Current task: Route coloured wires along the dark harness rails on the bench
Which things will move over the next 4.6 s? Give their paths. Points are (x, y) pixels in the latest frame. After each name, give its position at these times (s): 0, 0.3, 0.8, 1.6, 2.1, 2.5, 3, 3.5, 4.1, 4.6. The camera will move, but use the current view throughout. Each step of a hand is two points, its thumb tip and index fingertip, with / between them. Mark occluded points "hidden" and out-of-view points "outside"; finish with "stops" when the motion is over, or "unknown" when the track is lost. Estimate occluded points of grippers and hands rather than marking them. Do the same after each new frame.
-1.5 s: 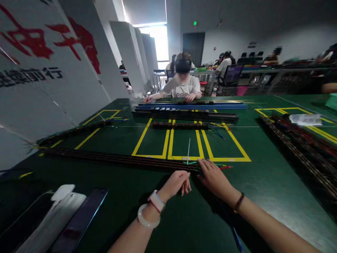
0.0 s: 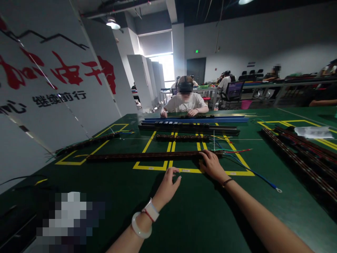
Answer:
long dark harness rail with white cable tie and long blue lead: (147, 157) (149, 156) (151, 157) (163, 144) stops
dark harness rail with short red, yellow and blue leads: (298, 162) (298, 162) (298, 162) (298, 162) (298, 162) (298, 162) (298, 162) (315, 180) (330, 175) (238, 143)
left hand: (180, 178)/(179, 172) (169, 160)/(167, 151) (167, 158)/(164, 154) (179, 147)/(175, 144) (186, 150)/(186, 143) (209, 208)/(216, 201) (209, 220)/(217, 216) (211, 222)/(216, 219) (212, 223)/(216, 219) (215, 234)/(221, 226)
right hand: (201, 162)/(200, 153) (205, 162)/(204, 153) (204, 162)/(202, 153) (203, 161)/(202, 154) (203, 161)/(202, 154) (206, 159)/(205, 153) (294, 168)/(308, 165) (304, 172)/(315, 175) (324, 167)/(336, 171) (265, 150)/(270, 144)

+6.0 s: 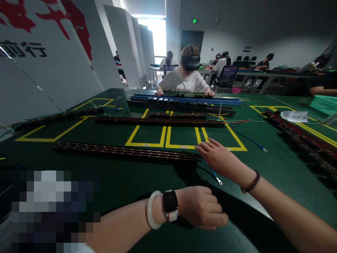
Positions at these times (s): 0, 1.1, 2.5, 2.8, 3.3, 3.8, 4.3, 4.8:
left hand: (221, 230)/(223, 217) (216, 208)/(221, 202) (215, 180)/(221, 201) (216, 183)/(217, 205) (217, 185)/(223, 197) (206, 166)/(213, 170) (205, 164)/(207, 165) (202, 164)/(207, 166)
right hand: (203, 154)/(194, 150) (205, 167)/(211, 162) (203, 172)/(206, 178) (202, 176)/(207, 180) (202, 173)/(205, 179) (202, 166)/(204, 171) (201, 168)/(197, 164) (203, 167)/(199, 165)

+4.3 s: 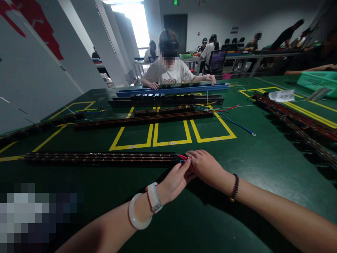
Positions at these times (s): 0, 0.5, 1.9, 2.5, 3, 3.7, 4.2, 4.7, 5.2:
left hand: (191, 160)/(195, 160) (189, 160)/(194, 161) (191, 161)/(194, 166) (192, 162)/(197, 166) (189, 161)/(194, 168) (190, 162)/(196, 166) (190, 161)/(195, 170) stops
right hand: (189, 164)/(186, 159) (190, 162)/(187, 161) (195, 172)/(194, 169) (193, 154)/(197, 160) (189, 141)/(190, 147) (196, 166)/(207, 174) (178, 144)/(183, 148) (180, 140)/(188, 149) (192, 145)/(197, 152)

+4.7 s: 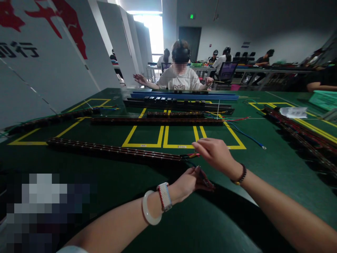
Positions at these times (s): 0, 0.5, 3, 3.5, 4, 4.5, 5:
left hand: (200, 165)/(205, 174) (200, 167)/(205, 176) (202, 212)/(192, 221) (209, 188)/(204, 163) (204, 189)/(203, 167) (203, 189)/(203, 171) (209, 198)/(195, 191)
right hand: (195, 144)/(201, 153) (203, 151)/(206, 158) (201, 153)/(204, 158) (201, 152)/(204, 160) (203, 156)/(207, 170) (208, 173)/(205, 176) (207, 176)/(201, 174)

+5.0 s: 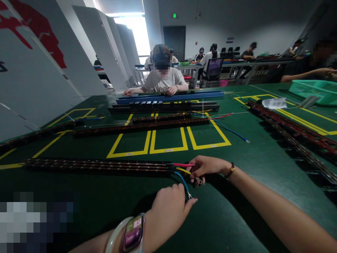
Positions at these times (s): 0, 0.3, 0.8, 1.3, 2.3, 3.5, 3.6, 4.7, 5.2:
left hand: (193, 201)/(182, 196) (196, 191)/(188, 190) (190, 174)/(193, 179) (188, 164)/(190, 166) (189, 165)/(189, 170) (187, 166)/(191, 172) (187, 166)/(192, 172) (191, 169)/(193, 171) (190, 162)/(197, 167)
right hand: (192, 180)/(187, 177) (189, 177)/(192, 179) (189, 174)/(192, 176) (190, 170)/(187, 167) (196, 176)/(193, 176) (188, 151)/(194, 159) (190, 152)/(200, 163) (174, 155)/(177, 157) (166, 163)/(176, 162)

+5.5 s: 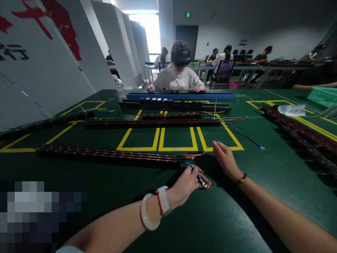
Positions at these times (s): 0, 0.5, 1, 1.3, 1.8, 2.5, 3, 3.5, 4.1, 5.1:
left hand: (197, 168)/(202, 171) (197, 167)/(202, 172) (192, 174)/(194, 186) (193, 178)/(187, 187) (197, 179)/(204, 170) (193, 156)/(204, 167) (198, 165)/(204, 169) (197, 168)/(203, 170) (197, 170)/(199, 170) (199, 166)/(203, 176)
right hand: (213, 143)/(216, 152) (200, 160)/(201, 161) (199, 158)/(198, 155) (199, 157)/(197, 155) (199, 157)/(199, 156) (198, 156)/(197, 159) (198, 156)/(201, 161) (197, 174)/(202, 170) (203, 172)/(200, 173) (202, 180)/(208, 177)

